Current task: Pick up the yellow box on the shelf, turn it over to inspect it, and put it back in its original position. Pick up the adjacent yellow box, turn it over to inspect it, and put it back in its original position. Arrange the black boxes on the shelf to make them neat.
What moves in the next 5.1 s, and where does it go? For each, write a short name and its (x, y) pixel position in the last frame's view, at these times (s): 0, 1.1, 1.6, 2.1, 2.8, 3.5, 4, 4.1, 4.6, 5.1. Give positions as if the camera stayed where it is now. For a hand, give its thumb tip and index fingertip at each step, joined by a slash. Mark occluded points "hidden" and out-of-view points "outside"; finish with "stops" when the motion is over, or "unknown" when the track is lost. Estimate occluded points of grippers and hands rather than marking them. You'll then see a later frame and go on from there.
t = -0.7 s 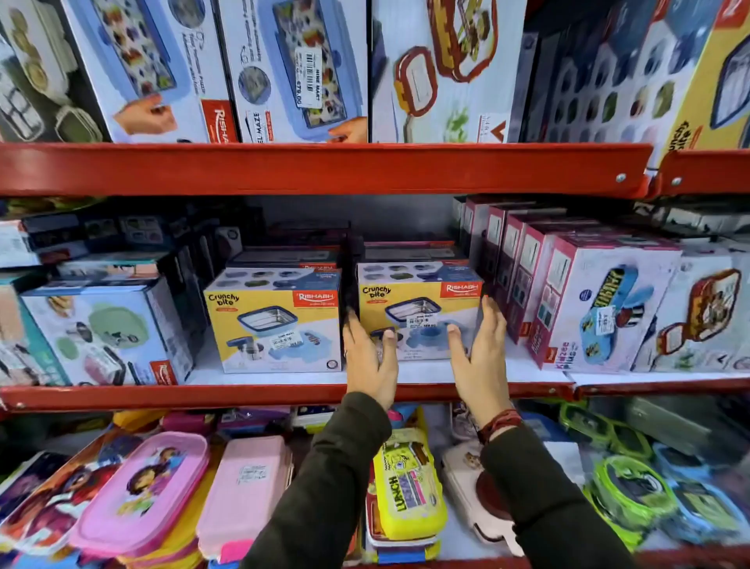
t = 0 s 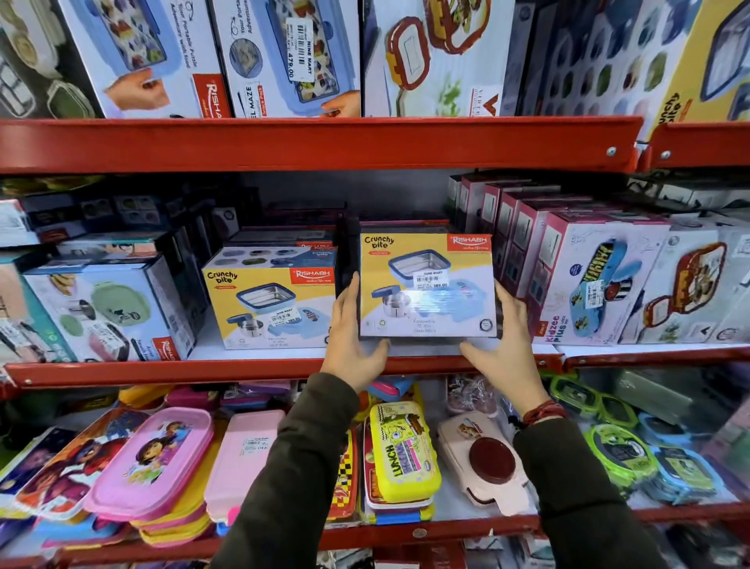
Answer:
yellow and black Crunchy Bite box: (273, 299) (273, 299) (273, 299) (273, 299) (258, 293) (259, 296) (260, 297) (256, 295) (234, 310) (234, 308)
left hand: (387, 341)/(357, 277) (378, 316)/(359, 287) (378, 317)/(350, 287) (252, 315)/(197, 294) (224, 351)/(192, 299) (219, 316)/(193, 280) (225, 306)/(198, 277) (215, 292)/(197, 274) (186, 307)/(188, 288) (238, 306)/(223, 272)
right hand: (464, 345)/(487, 285) (462, 315)/(479, 290) (460, 306)/(490, 280) (328, 319)/(340, 300) (303, 342)/(329, 294) (307, 311)/(328, 281) (303, 299)/(331, 282) (306, 290)/(328, 278) (304, 301)/(305, 289) (368, 295)/(374, 275)

